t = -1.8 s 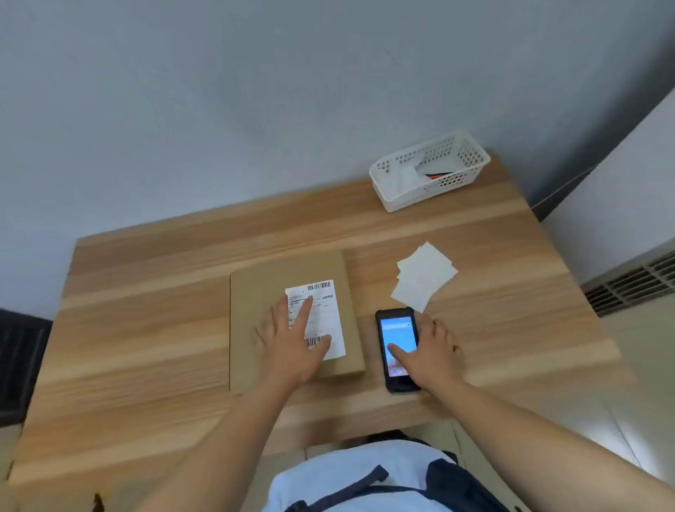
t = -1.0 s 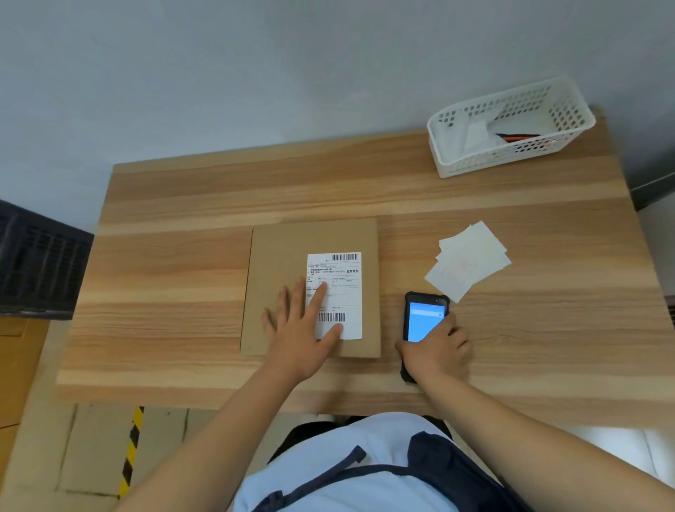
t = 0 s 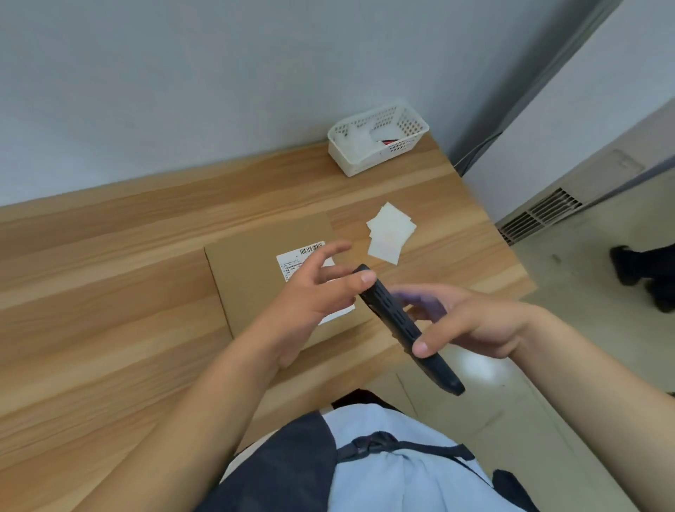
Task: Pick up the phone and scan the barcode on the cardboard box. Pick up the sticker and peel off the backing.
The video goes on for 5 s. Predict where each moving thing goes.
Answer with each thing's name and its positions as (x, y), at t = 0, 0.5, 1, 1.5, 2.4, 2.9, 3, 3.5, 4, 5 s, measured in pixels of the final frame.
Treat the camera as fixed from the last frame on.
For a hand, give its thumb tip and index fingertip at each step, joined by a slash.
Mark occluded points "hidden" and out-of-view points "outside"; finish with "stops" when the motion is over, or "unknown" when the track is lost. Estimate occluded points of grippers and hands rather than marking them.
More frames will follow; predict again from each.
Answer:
black handheld phone: (409, 329) (398, 373) (366, 373) (405, 330) (407, 329) (426, 326) (423, 319) (390, 289) (383, 292) (388, 306)
left hand: (374, 279)/(362, 247) (366, 319)/(355, 288) (313, 315)/(316, 293) (300, 340)/(279, 279) (299, 340)/(282, 282) (300, 341)/(283, 284) (299, 340)/(283, 283) (300, 339)/(281, 282) stops
right hand: (416, 351)/(364, 305) (386, 358)/(359, 340) (340, 367)/(327, 348) (367, 346)/(395, 324) (372, 342)/(399, 321) (396, 332)/(424, 320) (395, 321)/(422, 311) (375, 289)/(401, 274) (367, 292)/(397, 268) (379, 253)/(396, 224)

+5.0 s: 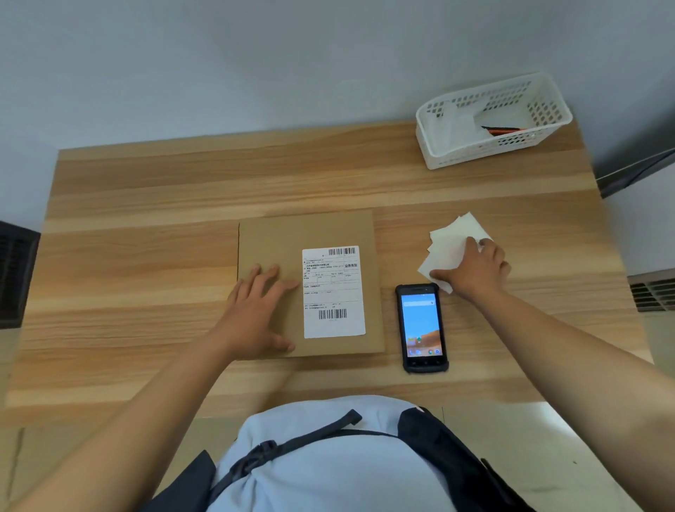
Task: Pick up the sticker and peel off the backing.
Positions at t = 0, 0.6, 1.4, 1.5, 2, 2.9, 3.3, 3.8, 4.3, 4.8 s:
white sticker with red stamp: (454, 253) (463, 250) (300, 298) (287, 285) (195, 314) (127, 312) (128, 314) (131, 317) (134, 316) (154, 320)
left hand: (294, 345)/(294, 276) (292, 345)/(295, 278) (261, 295)/(257, 275) (240, 294)/(232, 272) (148, 328)/(132, 327) (82, 329)/(72, 325) (82, 329)/(80, 322) (88, 330)/(73, 329) (95, 332)/(70, 337) (113, 334)/(125, 301)
right hand: (431, 274)/(470, 243) (457, 268)/(464, 255) (289, 341)/(308, 225) (294, 324)/(333, 246) (215, 349)/(222, 318) (144, 383)/(119, 392) (143, 388)/(115, 397) (150, 394)/(123, 400) (156, 403)/(144, 410) (152, 400)/(132, 405)

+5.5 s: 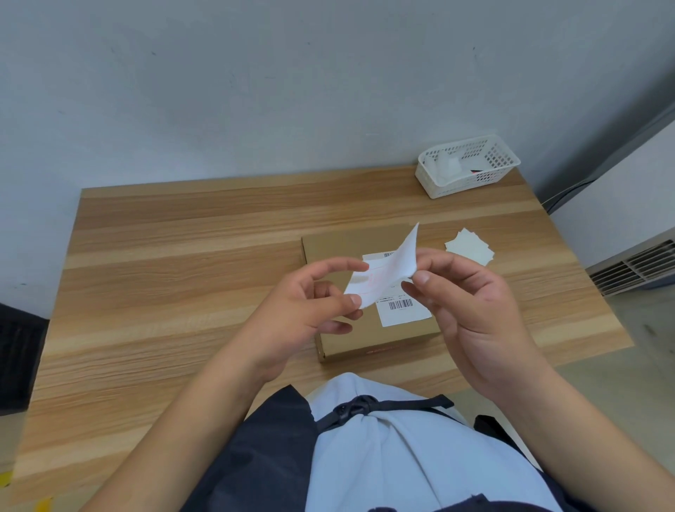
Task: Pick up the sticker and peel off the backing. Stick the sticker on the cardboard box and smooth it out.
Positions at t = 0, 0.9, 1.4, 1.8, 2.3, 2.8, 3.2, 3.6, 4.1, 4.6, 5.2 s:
white sticker with red stamp: (384, 273) (382, 269) (382, 273) (376, 279) (364, 271) (379, 249) (399, 235) (406, 225) (438, 210) (444, 223) (442, 228)
translucent white sticker backing: hidden hidden hidden hidden (396, 280) (450, 262) (491, 259) (553, 214) (518, 180) (475, 160) (512, 147)
left hand: (360, 301)/(369, 270) (345, 286)/(362, 273) (386, 308)/(382, 299) (375, 297)/(376, 299) (329, 265)/(337, 268) (338, 251)/(346, 252) (354, 234)/(359, 235) (389, 226)/(400, 225) (421, 213)/(431, 212) (426, 225)/(438, 224) (427, 230)/(434, 229)
right hand: (414, 281)/(408, 275) (401, 299)/(398, 294) (387, 300)/(391, 307) (379, 306)/(388, 308) (413, 288)/(419, 291) (488, 283)/(490, 283) (538, 270)/(550, 268) (557, 226)/(568, 221) (518, 188)/(524, 188) (479, 147)/(474, 148) (473, 196)/(470, 187)

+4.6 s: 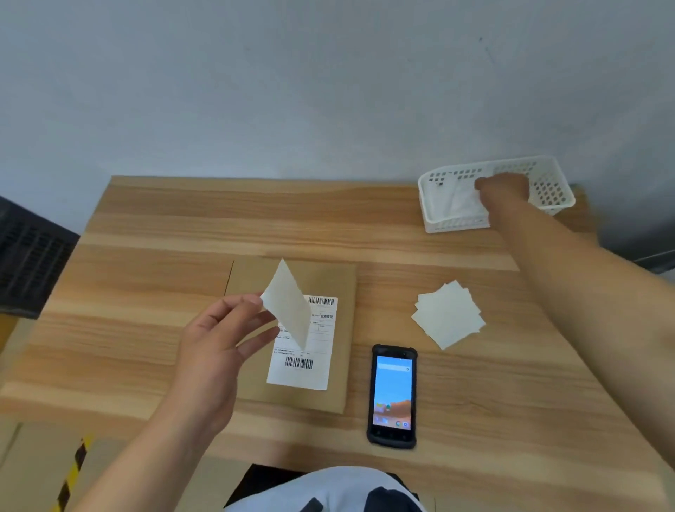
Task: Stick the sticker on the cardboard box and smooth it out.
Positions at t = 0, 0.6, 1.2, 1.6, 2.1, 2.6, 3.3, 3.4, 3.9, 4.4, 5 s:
white sticker with red stamp: (287, 304) (295, 307) (256, 356) (201, 360) (172, 392) (215, 374) (215, 369) (217, 365) (234, 332) (241, 314) (248, 281)
left hand: (259, 303)/(263, 307) (272, 306)/(275, 308) (249, 342)/(241, 349) (188, 316)/(205, 323) (200, 371)/(263, 361) (219, 339)/(211, 345) (190, 351)/(179, 355) (194, 346)/(183, 349) (201, 338)/(207, 321) (221, 312)/(217, 305) (229, 280)/(229, 268)
right hand: (481, 181)/(482, 180) (393, 263)/(391, 251) (271, 346)/(276, 333) (222, 341)/(235, 341) (187, 399)/(202, 398) (216, 419)/(242, 380) (249, 384)/(269, 374) (251, 384)/(266, 380) (265, 351)/(266, 345) (271, 318)/(272, 313) (277, 285)/(274, 277)

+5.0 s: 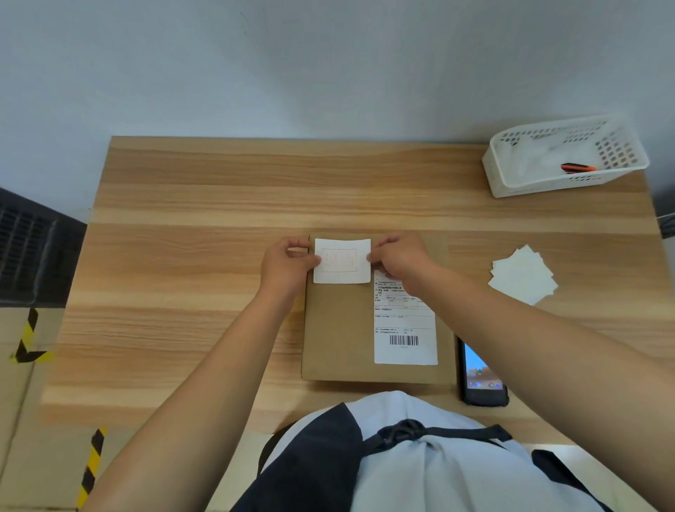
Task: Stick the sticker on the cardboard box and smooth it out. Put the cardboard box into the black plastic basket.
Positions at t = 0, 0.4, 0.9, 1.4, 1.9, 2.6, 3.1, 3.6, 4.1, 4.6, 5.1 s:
brown cardboard box: (378, 308) (378, 308) (378, 308) (378, 308) (378, 308) (378, 308) (378, 308) (378, 308) (379, 306) (361, 318) (161, 420)
white sticker with red stamp: (342, 261) (343, 260) (343, 261) (343, 261) (346, 261) (346, 261) (346, 261) (346, 261) (343, 261) (317, 273) (59, 385)
left hand: (317, 260)/(311, 246) (319, 257)/(313, 243) (316, 255)/(309, 245) (335, 242)/(313, 220) (313, 237)/(312, 219) (312, 237)/(313, 227) (311, 241)/(310, 225) (311, 317)/(311, 310) (332, 346)/(318, 317) (306, 367)/(293, 333) outside/(39, 502)
right hand: (370, 263)/(371, 254) (372, 264)/(375, 253) (371, 261)/(376, 254) (352, 246)/(369, 216) (391, 238)/(406, 215) (413, 244)/(432, 220) (490, 301)/(498, 287) (479, 322)/(472, 310) (455, 332)/(452, 304) (430, 351)/(430, 322) (236, 442)/(228, 410)

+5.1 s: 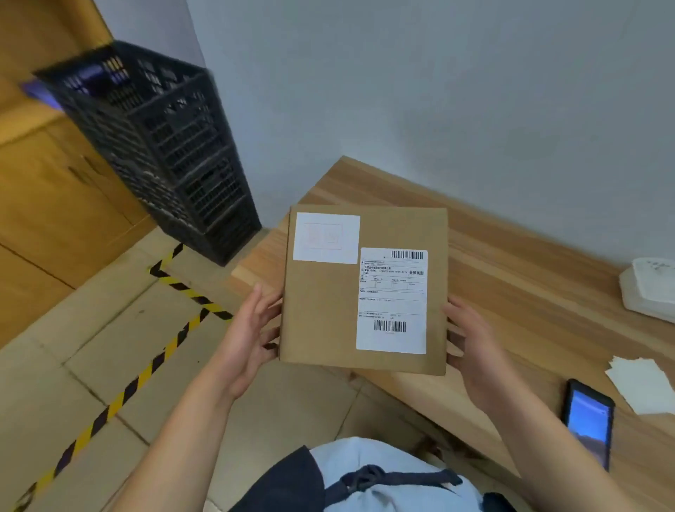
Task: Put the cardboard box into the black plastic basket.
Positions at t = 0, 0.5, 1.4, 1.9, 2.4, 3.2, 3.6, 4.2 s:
brown cardboard box: (366, 288) (207, 279) (56, 191) outside (24, 81) (72, 29) (115, 50) (143, 104)
white sticker with red stamp: (326, 238) (154, 250) (2, 184) outside (4, 67) (67, 9) (121, 31) (150, 89)
left hand: (263, 285)/(287, 289) (68, 324)/(125, 318) outside outside outside outside/(30, 19) (66, 14)/(88, 37) (119, 75)/(130, 95)
right hand: (440, 304)/(431, 291) (284, 244)/(266, 252) (105, 151)/(99, 161) (40, 106)/(46, 120) (57, 67)/(52, 65) (80, 12)/(100, 24) (123, 33)/(133, 48) (149, 84)/(151, 102)

